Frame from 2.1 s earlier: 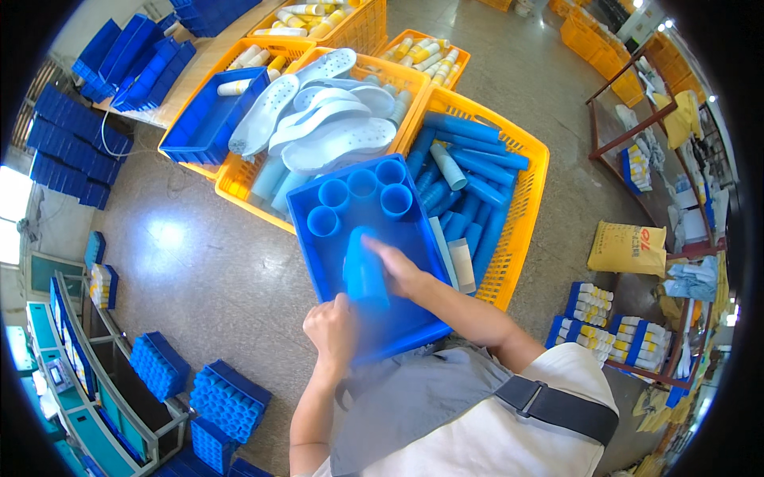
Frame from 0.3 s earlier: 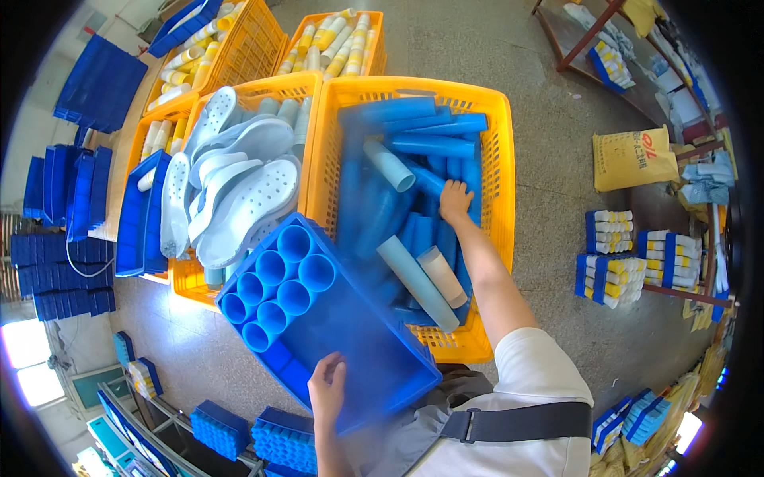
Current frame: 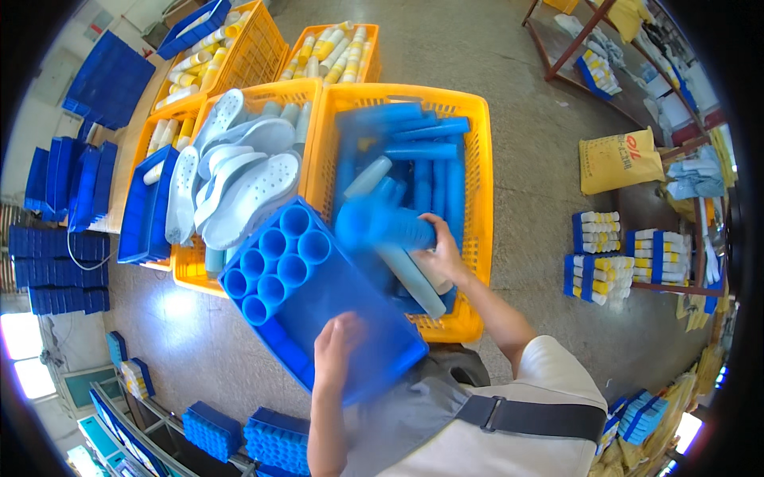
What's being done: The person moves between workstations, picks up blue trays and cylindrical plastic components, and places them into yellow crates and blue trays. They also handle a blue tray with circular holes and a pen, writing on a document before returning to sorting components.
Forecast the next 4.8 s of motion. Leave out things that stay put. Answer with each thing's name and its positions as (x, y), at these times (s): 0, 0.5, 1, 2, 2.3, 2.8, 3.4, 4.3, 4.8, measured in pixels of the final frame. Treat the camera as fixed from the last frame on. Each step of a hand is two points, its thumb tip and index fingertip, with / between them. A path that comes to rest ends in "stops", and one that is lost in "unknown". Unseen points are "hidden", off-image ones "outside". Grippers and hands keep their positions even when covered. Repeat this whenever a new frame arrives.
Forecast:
stack of blue cups: (384, 227) (330, 397) (305, 431) (340, 407) (329, 419) (334, 427) hidden hidden hidden
stack of blue cups: hidden hidden hidden hidden hidden hidden hidden (388, 298) (356, 455)
left hand: (338, 322)/(354, 317) (325, 377)/(345, 366) (293, 393)/(326, 378) (331, 406)/(358, 391) (325, 411)/(350, 395) (331, 418)/(360, 406) (323, 346)/(364, 337) (339, 373)/(371, 357) (348, 463)/(356, 436)
right hand: (415, 250)/(421, 220) (326, 307)/(316, 311) (315, 322)/(313, 332) (347, 338)/(343, 350) (327, 355)/(329, 366) (332, 376)/(329, 385) (429, 252)/(425, 244) (388, 293)/(381, 263) (338, 411)/(336, 403)

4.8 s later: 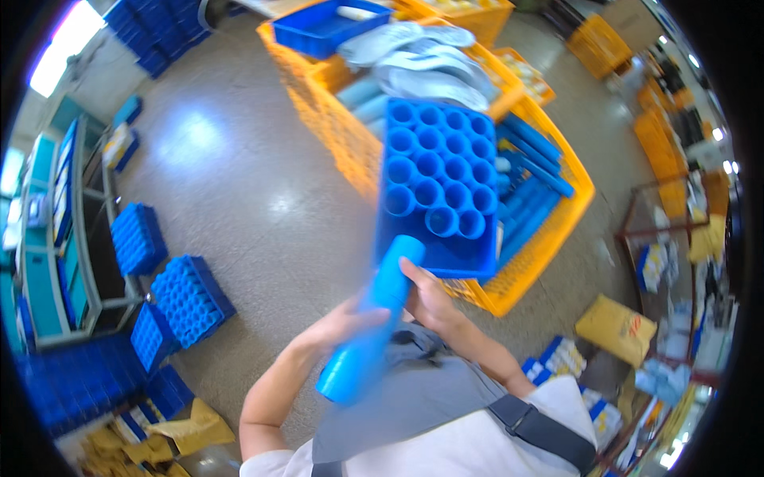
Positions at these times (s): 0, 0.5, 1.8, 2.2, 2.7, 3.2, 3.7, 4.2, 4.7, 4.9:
blue plastic tray: (438, 188) (438, 188) (443, 191) (440, 191) (440, 191) (440, 191) (416, 186) (217, 206) (129, 217) (100, 232)
stack of blue cups: (371, 320) (369, 322) (409, 322) (404, 316) (396, 333) (370, 311) (452, 223) (247, 149) (162, 133) (129, 137)
left hand: (386, 310)/(389, 300) (360, 304)/(379, 309) (411, 310)/(407, 315) (406, 312)/(398, 299) (404, 343)/(384, 310) (366, 323)/(358, 300) (383, 247)/(389, 246) (211, 245)/(214, 247) (138, 265)/(139, 266) (114, 270)/(117, 273)
right hand: (411, 255)/(390, 259) (427, 217)/(403, 227) (463, 272)/(478, 242) (434, 294)/(440, 264) (411, 316)/(397, 304) (401, 296)/(401, 252) (439, 238)/(453, 189) (241, 159)/(253, 116) (158, 139)/(164, 117) (124, 142)/(130, 124)

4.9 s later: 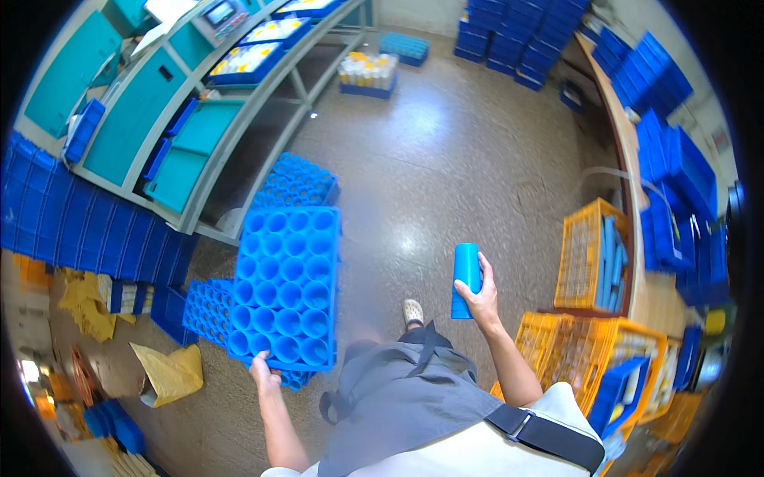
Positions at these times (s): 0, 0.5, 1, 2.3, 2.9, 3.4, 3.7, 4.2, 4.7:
blue plastic tray: (285, 287) (193, 181) (174, 161) hidden hidden hidden hidden hidden hidden
blue plastic tray: (617, 394) (617, 394) (617, 394) (619, 398) (665, 363) outside outside outside outside
stack of blue cups: (466, 281) (417, 185) (387, 197) outside outside outside outside outside outside
left hand: (266, 348)/(265, 345) (205, 215)/(212, 220) (241, 179)/(245, 186) (597, 412)/(605, 405) (666, 369)/(663, 355) outside outside outside outside
right hand: (456, 284)/(482, 254) (407, 182)/(437, 164) (380, 185)/(418, 199) outside outside outside outside outside outside

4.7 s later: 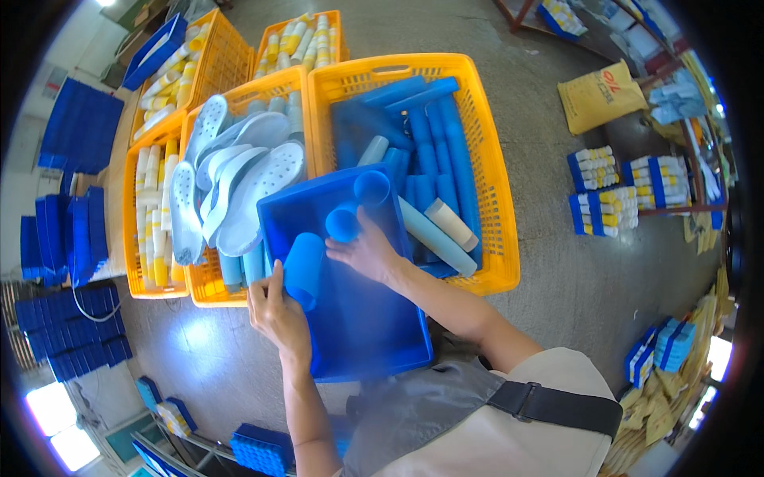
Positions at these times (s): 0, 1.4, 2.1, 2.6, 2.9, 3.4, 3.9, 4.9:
stack of blue cups: hidden (370, 135) (373, 123) (374, 237) (345, 334) (329, 340) (309, 350) (322, 355)
left hand: (278, 285)/(279, 262) (269, 214)/(261, 225) (347, 249)/(341, 239) (328, 255)/(357, 247) (324, 312)/(356, 307) (306, 321)/(341, 319) (284, 334)/(324, 328) (303, 363)/(335, 353)
right hand: (346, 216)/(333, 223) (346, 235)/(334, 223) (390, 143)/(390, 122) (381, 223)/(366, 184) (360, 266)/(350, 261) (341, 258)/(330, 263) (305, 278)/(303, 290) (322, 302)/(315, 305)

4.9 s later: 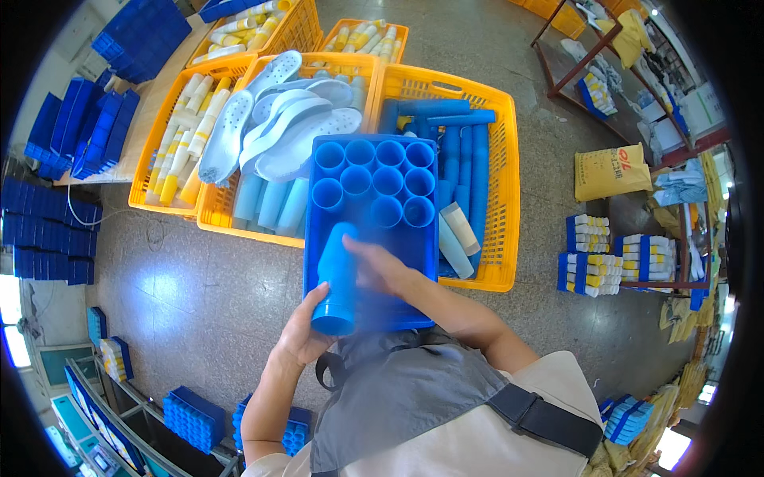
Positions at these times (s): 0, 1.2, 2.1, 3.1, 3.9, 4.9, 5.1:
stack of blue cups: (479, 181) (477, 183) (503, 166) (327, 359) (337, 349) (359, 341) (337, 327)
left hand: (318, 281)/(344, 289) (364, 243)/(385, 251) (397, 262)/(399, 253) (307, 341)/(343, 345) (322, 355)/(349, 353) (342, 358)/(350, 338) (315, 350)/(330, 331)
right hand: (354, 231)/(337, 242) (469, 214)/(474, 214) (483, 134)/(477, 135) (339, 275)/(322, 294) (350, 308)/(334, 313) (382, 345)/(373, 325) (397, 339)/(412, 301)

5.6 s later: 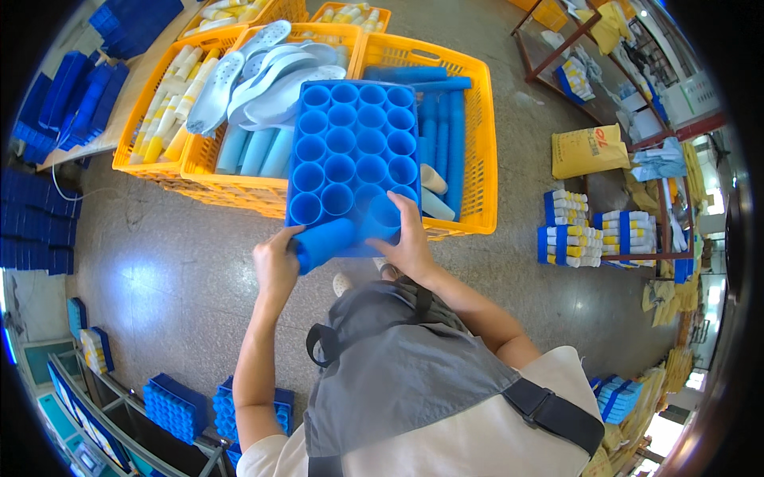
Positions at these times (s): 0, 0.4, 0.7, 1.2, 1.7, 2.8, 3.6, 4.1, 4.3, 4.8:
blue plastic tray: (355, 171) (350, 169) (350, 169) (272, 263) (193, 377) (133, 453) (143, 473) stops
left hand: (288, 247)/(301, 229) (284, 239)/(282, 214) (305, 275)/(300, 262) (229, 317)/(228, 319) (217, 426)/(218, 423) (140, 448)/(142, 444) (109, 443)/(112, 442) (106, 456)/(104, 462) (106, 457)/(104, 462) (103, 424)/(104, 423)
right hand: (374, 241)/(395, 193) (327, 265)/(325, 211) (307, 251)/(301, 209) (325, 184)/(331, 164) (171, 295)/(167, 286) (89, 357)/(88, 355) (82, 397)/(82, 397) (82, 410)/(83, 409) stops

